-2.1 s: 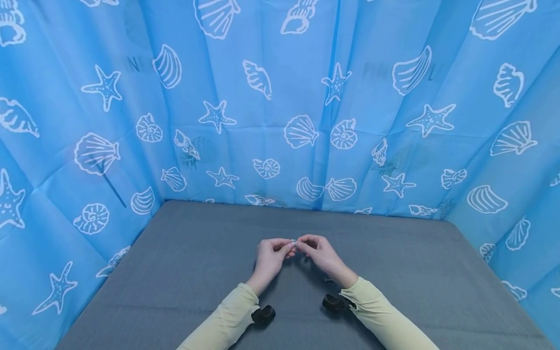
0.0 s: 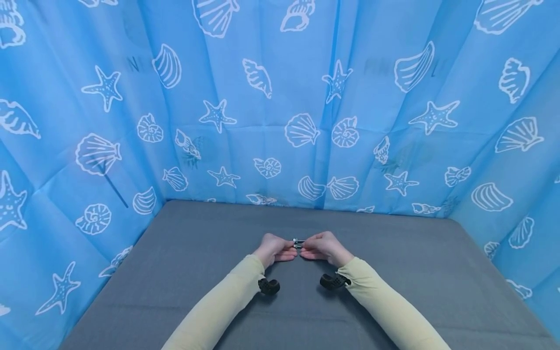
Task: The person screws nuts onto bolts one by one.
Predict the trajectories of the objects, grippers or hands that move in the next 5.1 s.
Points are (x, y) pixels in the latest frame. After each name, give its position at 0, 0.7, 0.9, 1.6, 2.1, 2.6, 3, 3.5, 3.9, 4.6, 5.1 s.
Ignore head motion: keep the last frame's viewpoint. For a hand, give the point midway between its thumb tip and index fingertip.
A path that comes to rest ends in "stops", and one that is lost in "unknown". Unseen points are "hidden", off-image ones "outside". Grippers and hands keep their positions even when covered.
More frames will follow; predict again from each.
silver bolt: (331, 280) (331, 280) (331, 280) (331, 280) (333, 281) (333, 280) (331, 277) (320, 264) (312, 250) (307, 246) (305, 245)
small silver nut: hidden (356, 283) (356, 283) (356, 283) (356, 284) (356, 283) (359, 277) (347, 261) (332, 248) (313, 245) (310, 244)
left hand: (299, 243) (321, 254) (329, 260) (334, 273) (335, 282) (334, 281) (333, 278) (322, 266) (313, 252) (308, 246) (307, 245)
right hand: (308, 244) (341, 246) (353, 253) (362, 277) (361, 284) (362, 283) (365, 278) (352, 261) (337, 247) (319, 244) (317, 242)

